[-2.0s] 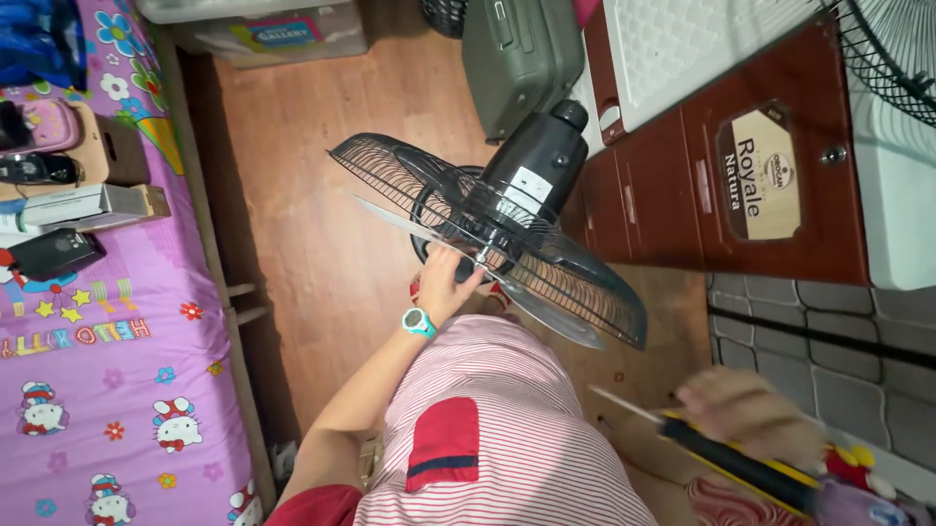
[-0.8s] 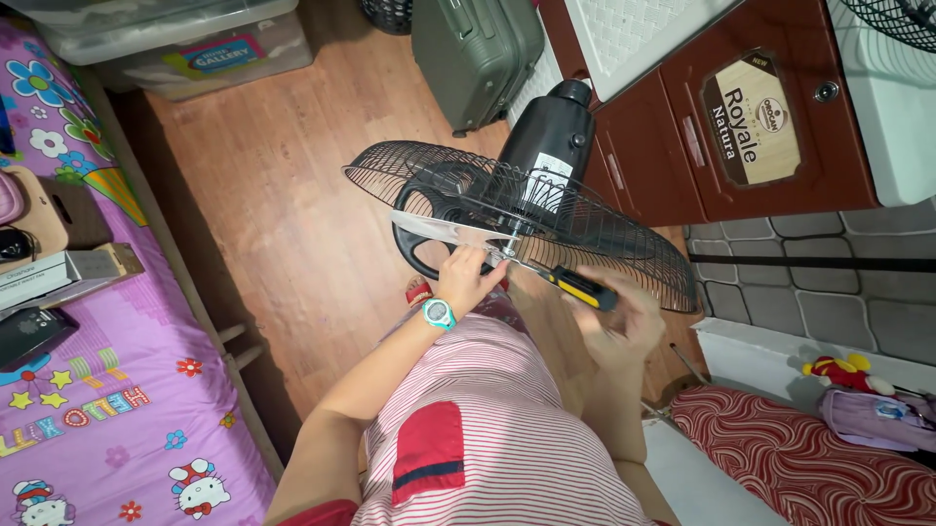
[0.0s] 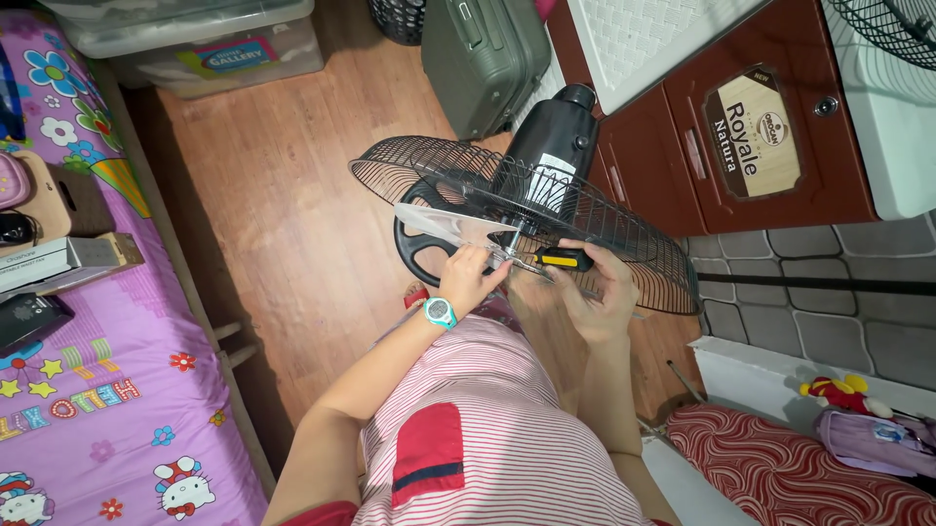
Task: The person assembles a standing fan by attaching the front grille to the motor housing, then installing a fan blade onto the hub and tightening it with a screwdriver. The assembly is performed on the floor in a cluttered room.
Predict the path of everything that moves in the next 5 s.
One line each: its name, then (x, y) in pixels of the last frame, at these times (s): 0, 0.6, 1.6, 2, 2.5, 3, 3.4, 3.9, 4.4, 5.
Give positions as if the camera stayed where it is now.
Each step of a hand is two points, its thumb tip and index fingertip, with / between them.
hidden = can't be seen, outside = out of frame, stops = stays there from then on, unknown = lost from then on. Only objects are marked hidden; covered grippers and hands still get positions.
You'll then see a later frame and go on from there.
right hand: (554, 272)/(589, 244) (558, 273)/(597, 247) (553, 275)/(587, 252) (542, 272)/(572, 244) (532, 261)/(570, 246) (561, 270)/(557, 247) (553, 274)/(569, 239) (557, 261)/(576, 242) (563, 275)/(566, 252) (556, 276)/(567, 243)

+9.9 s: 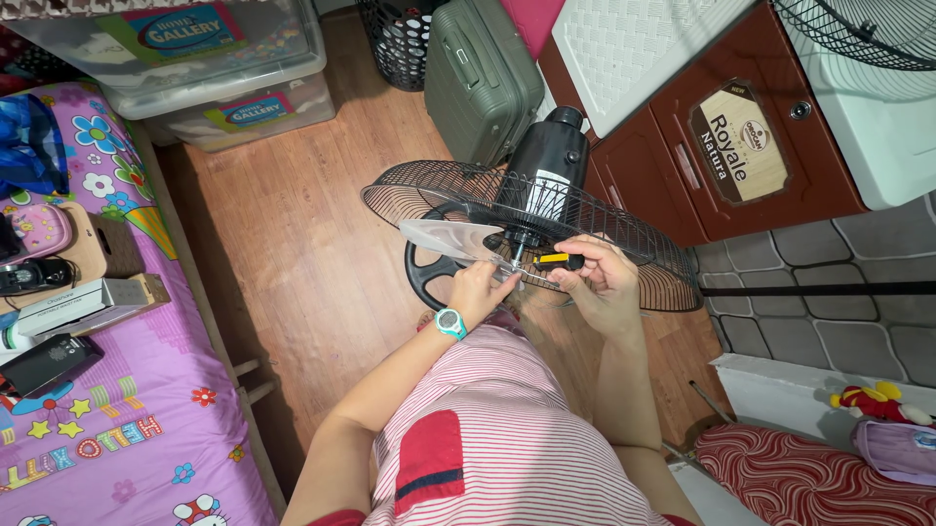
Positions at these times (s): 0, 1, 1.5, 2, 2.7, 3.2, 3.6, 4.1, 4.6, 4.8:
right hand: (557, 272)/(562, 246) (543, 281)/(558, 247) (547, 272)/(559, 245) (559, 274)/(561, 245) (545, 277)/(560, 243) (547, 269)/(559, 243) (568, 268)/(577, 235) (549, 272)/(558, 243) (537, 275)/(553, 247) (532, 277)/(552, 246)

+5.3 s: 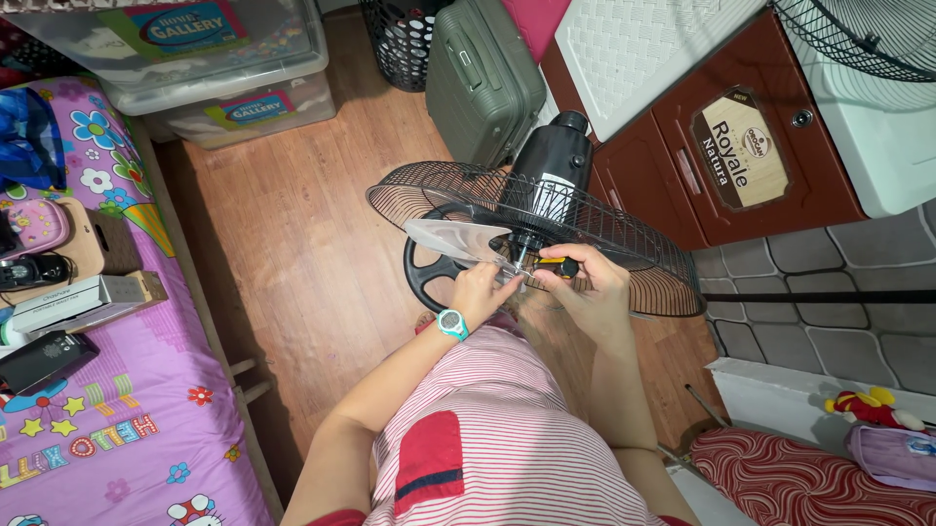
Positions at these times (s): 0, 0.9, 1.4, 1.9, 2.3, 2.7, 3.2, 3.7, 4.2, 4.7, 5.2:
right hand: (538, 273)/(548, 251) (551, 273)/(555, 245) (549, 273)/(559, 245) (548, 271)/(560, 249) (552, 271)/(563, 244) (561, 272)/(565, 245) (554, 268)/(568, 240) (558, 261)/(577, 235) (550, 263)/(571, 235) (539, 273)/(572, 254) (544, 271)/(580, 249)

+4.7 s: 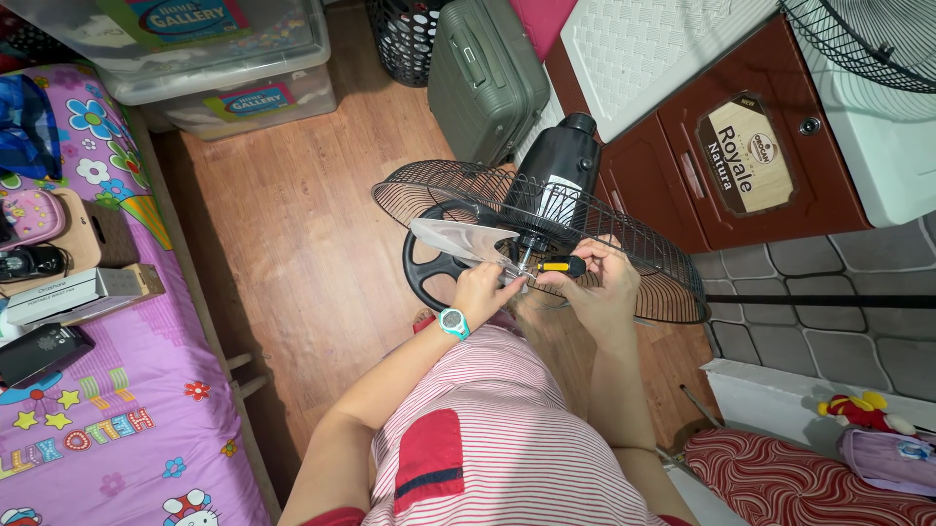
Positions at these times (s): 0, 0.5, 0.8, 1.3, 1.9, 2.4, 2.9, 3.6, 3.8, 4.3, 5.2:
right hand: (541, 275)/(575, 256) (546, 273)/(583, 251) (545, 274)/(580, 250) (546, 274)/(580, 249) (543, 276)/(573, 250) (555, 272)/(561, 248) (556, 265)/(570, 241) (545, 271)/(565, 244) (542, 272)/(560, 245) (539, 276)/(564, 250) (557, 271)/(574, 239)

